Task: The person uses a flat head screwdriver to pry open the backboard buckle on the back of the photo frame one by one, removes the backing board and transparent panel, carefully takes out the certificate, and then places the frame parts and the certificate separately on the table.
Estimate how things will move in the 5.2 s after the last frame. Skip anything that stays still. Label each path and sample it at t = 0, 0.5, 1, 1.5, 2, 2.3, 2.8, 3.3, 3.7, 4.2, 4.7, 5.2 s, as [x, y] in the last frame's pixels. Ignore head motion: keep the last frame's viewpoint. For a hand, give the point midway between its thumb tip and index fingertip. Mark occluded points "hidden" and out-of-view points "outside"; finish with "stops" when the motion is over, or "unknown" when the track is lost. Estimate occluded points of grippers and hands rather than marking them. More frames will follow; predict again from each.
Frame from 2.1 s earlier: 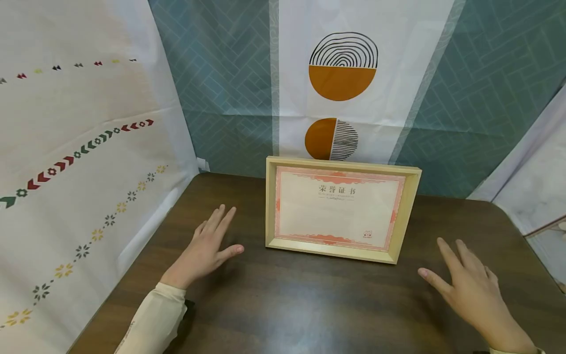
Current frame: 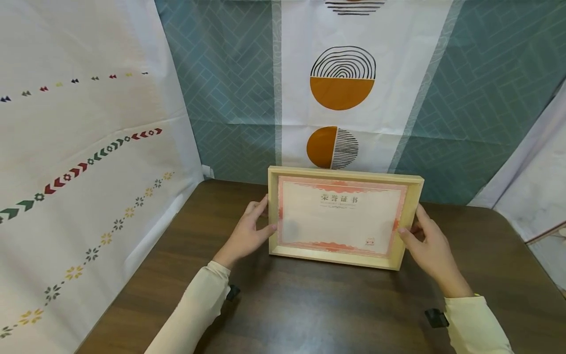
wooden photo frame with black back and stand: [341, 217] [344, 217] [342, 221] [336, 234] [333, 234] [330, 234] [331, 241] [327, 247] [324, 252] stops
left hand: [269, 210] [270, 217] [265, 225] [246, 231] [247, 232] [258, 237] [265, 243] [265, 249] [270, 261] [263, 259] unknown
right hand: [403, 213] [410, 219] [418, 232] [423, 242] [408, 248] [403, 252] [400, 262] [390, 271] [381, 276] [376, 262] [322, 227] [331, 238]

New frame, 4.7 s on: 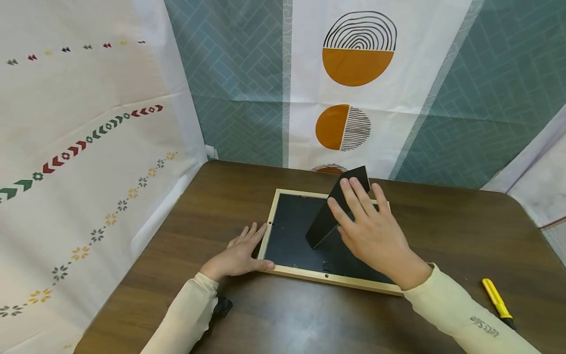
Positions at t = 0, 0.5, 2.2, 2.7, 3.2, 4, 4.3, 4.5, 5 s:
yellow-handled flat head screwdriver: [505, 314] [505, 314] hidden hidden [482, 299] [403, 256] [400, 257] [396, 258] [378, 236]
right hand: [334, 213] [340, 223] [430, 247] unknown

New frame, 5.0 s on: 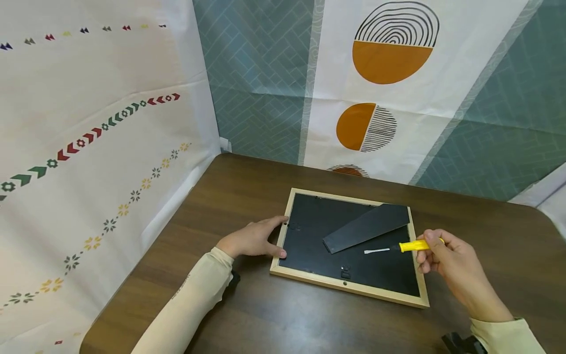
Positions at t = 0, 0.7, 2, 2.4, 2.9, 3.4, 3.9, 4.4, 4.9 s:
yellow-handled flat head screwdriver: [403, 247] [329, 226] [306, 216] [299, 213] [291, 210] [287, 207] [301, 208] [316, 208] [337, 232]
right hand: [416, 240] [335, 224] [304, 214] [294, 209] [285, 204] [278, 200] [272, 198] [308, 197] [329, 221]

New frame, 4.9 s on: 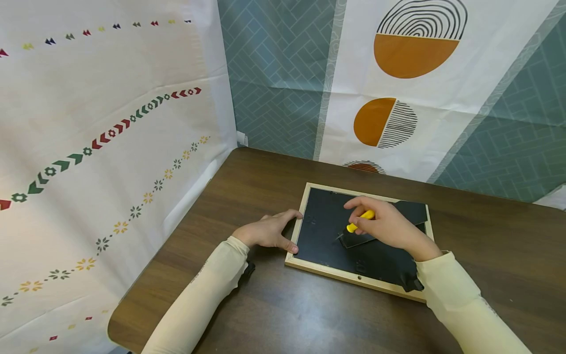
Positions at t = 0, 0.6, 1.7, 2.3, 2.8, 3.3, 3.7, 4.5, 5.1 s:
yellow-handled flat head screwdriver: [353, 227] [345, 230] [332, 235] [332, 235] [331, 235] [331, 240] [332, 243] [339, 253] [364, 245]
right hand: [345, 215] [342, 212] [323, 215] [322, 216] [319, 218] [320, 229] [320, 239] [336, 248] [371, 223]

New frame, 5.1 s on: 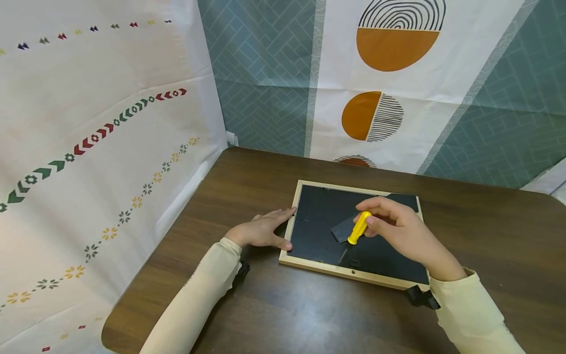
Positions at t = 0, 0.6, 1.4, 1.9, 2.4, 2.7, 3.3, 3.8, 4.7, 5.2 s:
yellow-handled flat head screwdriver: [353, 239] [378, 242] [378, 239] [376, 241] [377, 239] [379, 241] [383, 250] [386, 256] [384, 245] [386, 250]
right hand: [359, 217] [378, 214] [375, 213] [370, 218] [371, 221] [373, 229] [379, 244] [385, 257] [380, 229] [383, 243]

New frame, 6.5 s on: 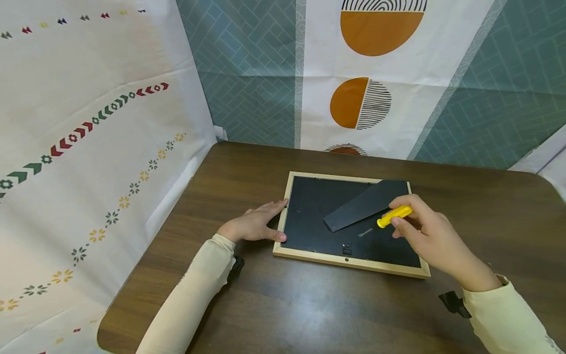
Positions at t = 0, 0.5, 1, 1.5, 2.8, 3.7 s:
yellow-handled flat head screwdriver: [384, 221] [354, 201] [332, 204] [322, 193] [316, 193] [317, 187]
right hand: [387, 219] [358, 205] [332, 210] [319, 206] [311, 206] [310, 196]

